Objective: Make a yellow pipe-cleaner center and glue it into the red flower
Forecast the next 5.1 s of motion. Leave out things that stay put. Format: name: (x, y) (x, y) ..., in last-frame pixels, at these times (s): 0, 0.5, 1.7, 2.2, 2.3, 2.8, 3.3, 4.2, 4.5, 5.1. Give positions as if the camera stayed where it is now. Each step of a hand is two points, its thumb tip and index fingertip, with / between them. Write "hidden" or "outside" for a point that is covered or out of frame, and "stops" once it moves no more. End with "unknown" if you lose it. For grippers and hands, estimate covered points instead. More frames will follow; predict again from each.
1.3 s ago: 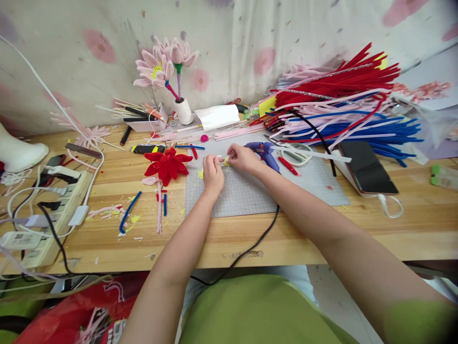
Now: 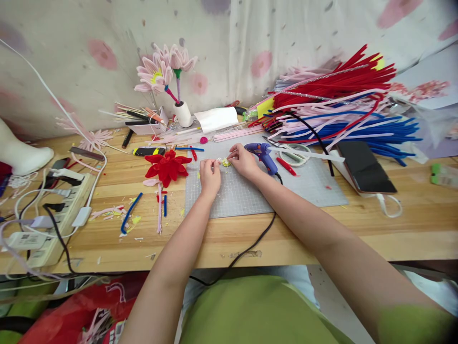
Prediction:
small yellow fringed flower center: (225, 163) (225, 163) (225, 161) (224, 162) (226, 161) (218, 165) (214, 168) (224, 162) (224, 164) (217, 164)
left hand: (217, 160)/(219, 164) (220, 162)/(223, 166) (211, 158)/(213, 161) (214, 160)/(217, 164) (212, 159)/(214, 164) (207, 157)/(209, 161) (201, 159)/(203, 164) (221, 161)/(223, 164) (221, 159)/(223, 164) (216, 160)/(218, 164)
right hand: (232, 161)/(230, 153) (232, 161)/(226, 153) (234, 161)/(225, 151) (221, 154)/(225, 148) (225, 151)/(228, 145) (223, 164)/(221, 156) (218, 164)/(217, 155) (226, 159)/(233, 150) (222, 160)/(228, 151) (218, 161)/(225, 155)

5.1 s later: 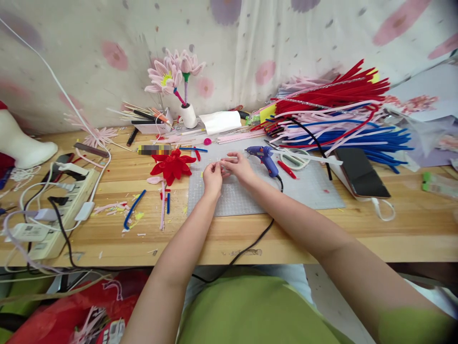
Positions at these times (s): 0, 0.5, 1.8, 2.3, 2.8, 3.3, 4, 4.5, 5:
left hand: (220, 160)/(222, 164) (222, 161)/(223, 164) (226, 168)/(221, 159) (228, 168)/(222, 158) (225, 167)/(222, 159) (221, 167)/(220, 154) (225, 175)/(230, 157) (221, 174)/(225, 153) (222, 177)/(227, 155)

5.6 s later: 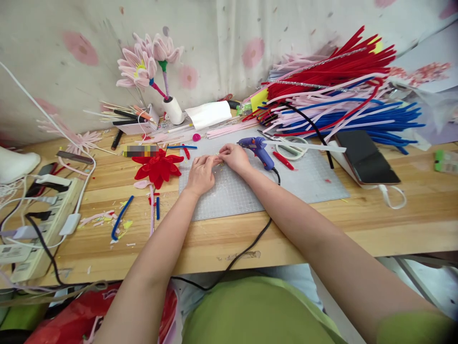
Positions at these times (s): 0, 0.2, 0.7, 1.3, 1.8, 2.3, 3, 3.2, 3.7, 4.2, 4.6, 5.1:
left hand: (209, 175)/(219, 160) (208, 173)/(218, 159) (208, 173)/(215, 157) (208, 174)/(216, 158) (205, 173)/(213, 154) (206, 174)/(213, 155) (201, 167)/(203, 147) (205, 161)/(202, 146) (209, 159)/(206, 147) (210, 157)/(206, 146) (207, 161)/(202, 148) (209, 163)/(204, 148)
right hand: (218, 157)/(218, 154) (219, 157)/(219, 155) (221, 142)/(219, 151) (225, 146)/(220, 149) (224, 146)/(222, 147) (225, 145)/(223, 146) (230, 158)/(224, 142) stops

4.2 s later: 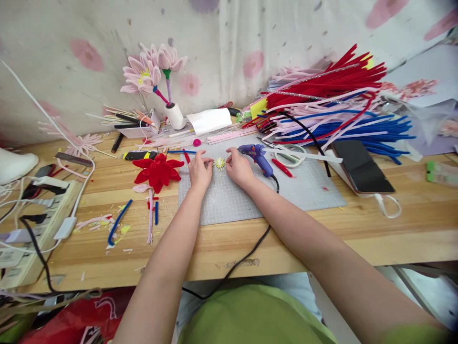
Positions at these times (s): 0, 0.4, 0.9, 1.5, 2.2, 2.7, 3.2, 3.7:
left hand: (211, 163)/(207, 152) (208, 167)/(203, 154) (209, 168)/(205, 154) (210, 168)/(208, 154) (203, 170)/(202, 153) (196, 163)/(200, 152) (194, 167)/(198, 169) (195, 168)/(198, 180)
right hand: (231, 164)/(226, 153) (230, 165)/(226, 151) (231, 165)/(226, 150) (232, 164)/(227, 150) (230, 165)/(221, 149) (227, 163)/(216, 163) (264, 198)/(265, 196) (266, 183)/(272, 184)

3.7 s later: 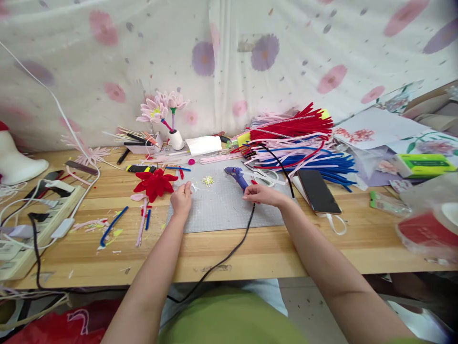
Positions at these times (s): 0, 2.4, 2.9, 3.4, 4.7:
purple sheet with paper flowers: (376, 174) hidden hidden (281, 48) (167, 184)
left hand: (187, 183)/(189, 193) (192, 185)/(192, 183) (192, 188)/(193, 184) (202, 171)/(201, 165) (145, 201)/(144, 187)

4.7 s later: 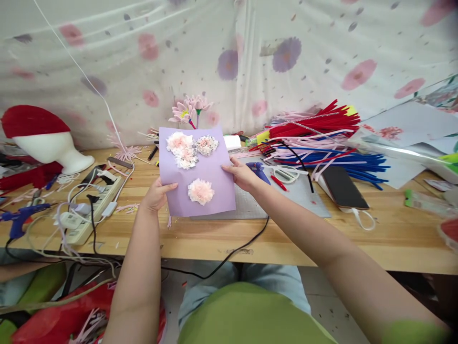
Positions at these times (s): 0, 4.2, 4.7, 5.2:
purple sheet with paper flowers: (197, 172) (397, 137) stops
left hand: (180, 184)/(178, 174) (219, 175)/(216, 171) (220, 175)/(218, 170) (208, 144)/(223, 150)

